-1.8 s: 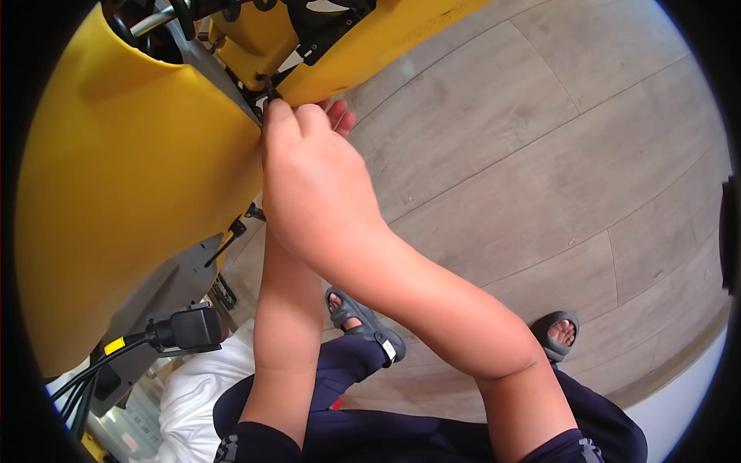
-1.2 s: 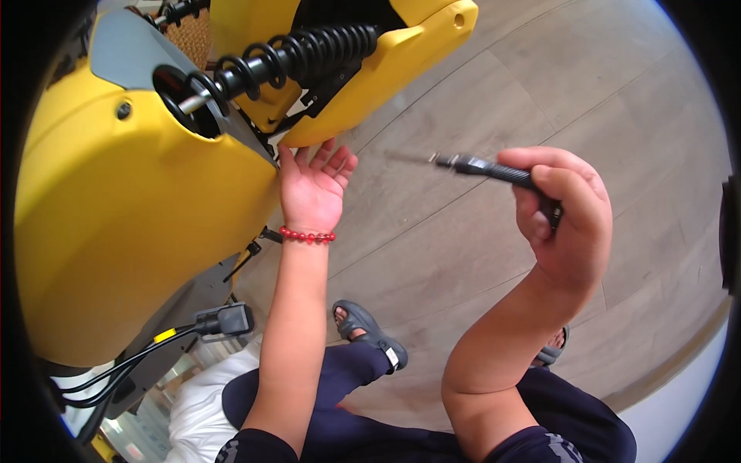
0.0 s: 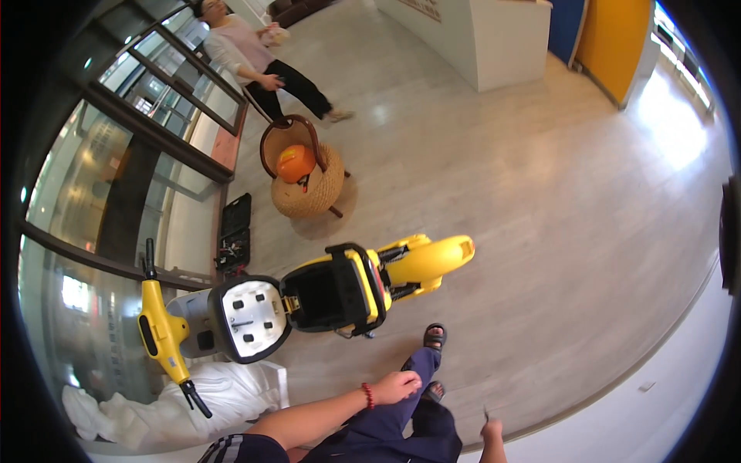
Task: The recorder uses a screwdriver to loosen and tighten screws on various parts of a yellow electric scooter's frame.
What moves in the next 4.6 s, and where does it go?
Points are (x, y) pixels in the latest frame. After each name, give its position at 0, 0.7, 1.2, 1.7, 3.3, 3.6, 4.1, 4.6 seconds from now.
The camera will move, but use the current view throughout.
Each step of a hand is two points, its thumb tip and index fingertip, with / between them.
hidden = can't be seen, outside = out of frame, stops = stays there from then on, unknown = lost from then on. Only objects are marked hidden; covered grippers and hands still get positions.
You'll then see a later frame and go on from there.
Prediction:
black screwdriver: (487, 419) (578, 313) (624, 208) hidden (334, 120) (331, 129) (357, 143) (370, 141)
left hand: (418, 384)/(419, 388) (485, 286)/(478, 287) (472, 331)/(471, 338) (459, 189)/(463, 197) (257, 44)/(258, 45) (246, 17)/(239, 14) (291, 57)/(295, 58) (368, 117)/(366, 124)
right hand: (481, 422)/(483, 421) (568, 410)/(570, 410) (625, 214)/(624, 214) (557, 143)/(556, 148) (335, 114)/(336, 119) (329, 123)/(330, 128) (354, 135)/(355, 140) (369, 136)/(369, 141)

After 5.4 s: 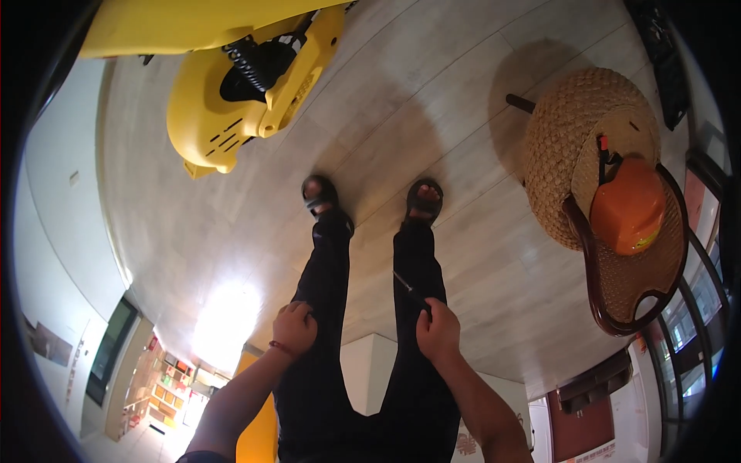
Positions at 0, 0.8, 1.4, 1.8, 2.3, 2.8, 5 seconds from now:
black screwdriver: (416, 296) (413, 297) (413, 301) (413, 297) (413, 294) (411, 296) (395, 253)
left hand: (309, 316)/(310, 309) (308, 308)/(306, 307) (310, 302)/(305, 302) (311, 297)/(304, 296) (312, 300)/(307, 299) (316, 309)/(313, 308) (294, 307)/(296, 306)
right hand: (422, 312)/(425, 301) (422, 315)/(425, 305) (420, 315)/(423, 306) (420, 312)/(423, 304) (421, 309)/(425, 300) (417, 309)/(422, 300) (397, 265)/(406, 257)

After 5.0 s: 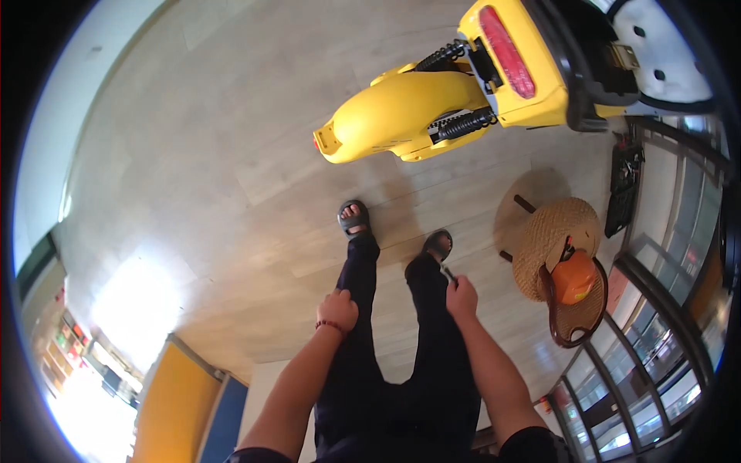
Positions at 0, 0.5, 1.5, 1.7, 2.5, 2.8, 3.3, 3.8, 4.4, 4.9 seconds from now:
black screwdriver: (449, 275) (388, 223) (409, 108) (447, 101) (468, 81) (470, 82) (473, 83) (477, 86) (470, 84) (464, 88)
left hand: (350, 305)/(346, 305) (332, 206)/(342, 206) (421, 88)/(419, 109) (465, 86)/(456, 106) (491, 77)/(477, 93) (490, 78)/(477, 95) (494, 78)/(481, 93) (498, 85)/(485, 100) (489, 88)/(485, 96) (484, 93)/(481, 97)
right hand: (451, 283)/(454, 280) (397, 252)/(389, 244) (395, 139)/(383, 123) (426, 111)/(419, 96) (448, 78)/(442, 67) (449, 82)/(444, 70) (449, 86)/(444, 70) (447, 83)/(456, 92) (449, 81)/(430, 73) (441, 85)/(442, 90)

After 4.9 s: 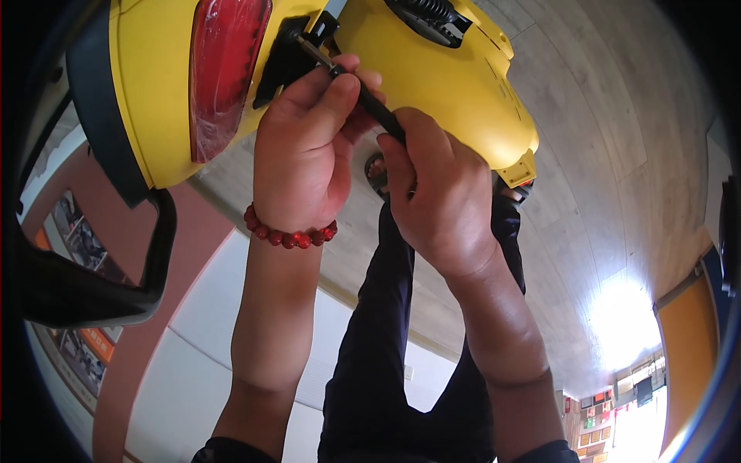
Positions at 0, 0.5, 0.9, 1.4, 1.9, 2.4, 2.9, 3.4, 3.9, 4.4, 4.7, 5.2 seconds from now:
black screwdriver: (368, 102) (375, 99) (370, 109) (376, 99) (375, 111) (333, 153) (331, 148) (330, 146) (327, 144) (339, 139) (323, 149) (328, 157)
left hand: (348, 73)/(360, 62) (356, 67)/(367, 51) (350, 76)/(352, 57) (349, 70)/(363, 57) (350, 76)/(369, 51) (318, 125)/(326, 118) (321, 119)/(325, 113) (324, 109)/(328, 109) (301, 126)/(323, 111) (319, 121)/(323, 104) (297, 129)/(321, 101) (300, 133)/(308, 107)
right hand: (390, 136)/(395, 125) (385, 134)/(379, 133) (423, 125)/(387, 141) (422, 124)/(382, 103) (400, 146)/(396, 106) (353, 185)/(352, 169) (351, 171)/(344, 161) (364, 161)/(339, 173) (339, 167)/(345, 150) (362, 179)/(377, 150) (351, 187)/(359, 167) (367, 166)/(372, 150)

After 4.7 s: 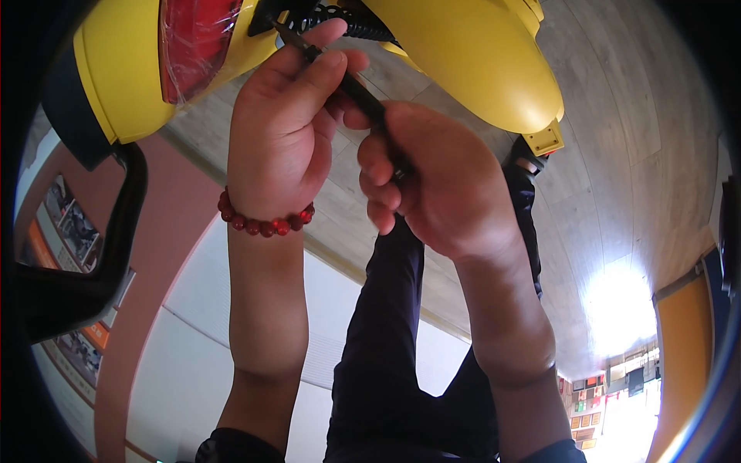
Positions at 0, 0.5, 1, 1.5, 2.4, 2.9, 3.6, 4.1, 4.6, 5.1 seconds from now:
black screwdriver: (347, 86) (354, 95) (351, 104) (357, 89) (344, 85) (495, 142) (582, 293) (594, 330) (630, 304) (634, 282)
left hand: (317, 58)/(347, 32) (320, 64)/(331, 37) (316, 62)/(334, 36) (326, 64)/(336, 34) (304, 71)/(323, 31) (323, 83)/(340, 61) (443, 309)/(441, 301) (484, 227)/(468, 221) (530, 123)/(517, 116) unknown
right hand: (383, 134)/(390, 112) (405, 107)/(407, 93) (390, 120)/(364, 124) (411, 109)/(371, 129) (371, 108)/(373, 87) (493, 184)/(498, 165) (510, 358)/(508, 367) (593, 327)/(584, 335) (625, 301)/(619, 310) (636, 276)/(631, 277)

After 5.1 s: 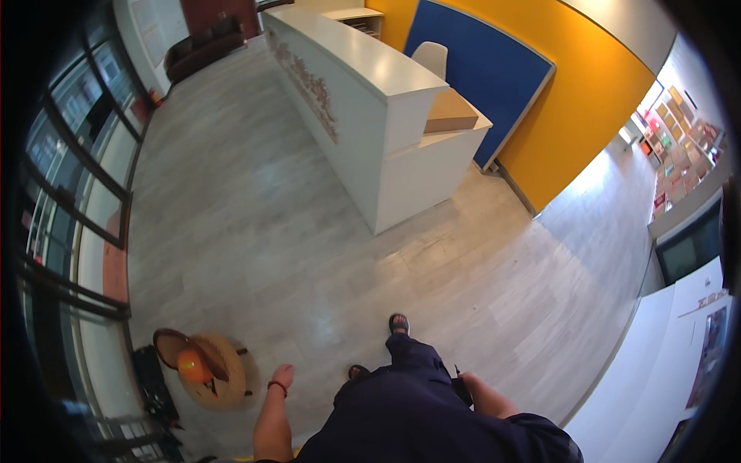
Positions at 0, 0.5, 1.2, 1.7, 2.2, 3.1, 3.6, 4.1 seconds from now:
black screwdriver: (459, 374) (462, 298) (505, 271) (529, 254) (529, 188) (515, 161) (518, 176) (512, 161)
flat brown cardboard box: (447, 112) (447, 112) (447, 112) (447, 112) (433, 111) (412, 133) (449, 96) (449, 96)
left hand: (295, 368)/(295, 368) (358, 308)/(356, 307) (371, 240)/(368, 247) (434, 181)/(435, 187) (444, 142)/(447, 152) (435, 148)/(440, 157) (505, 53)/(505, 55) unknown
right hand: (454, 375)/(453, 380) (464, 309)/(467, 310) (485, 322)/(484, 325) (527, 255)/(527, 256) (529, 189)/(529, 193) (516, 163)/(518, 167) (522, 178)/(525, 181) (514, 163)/(516, 167)

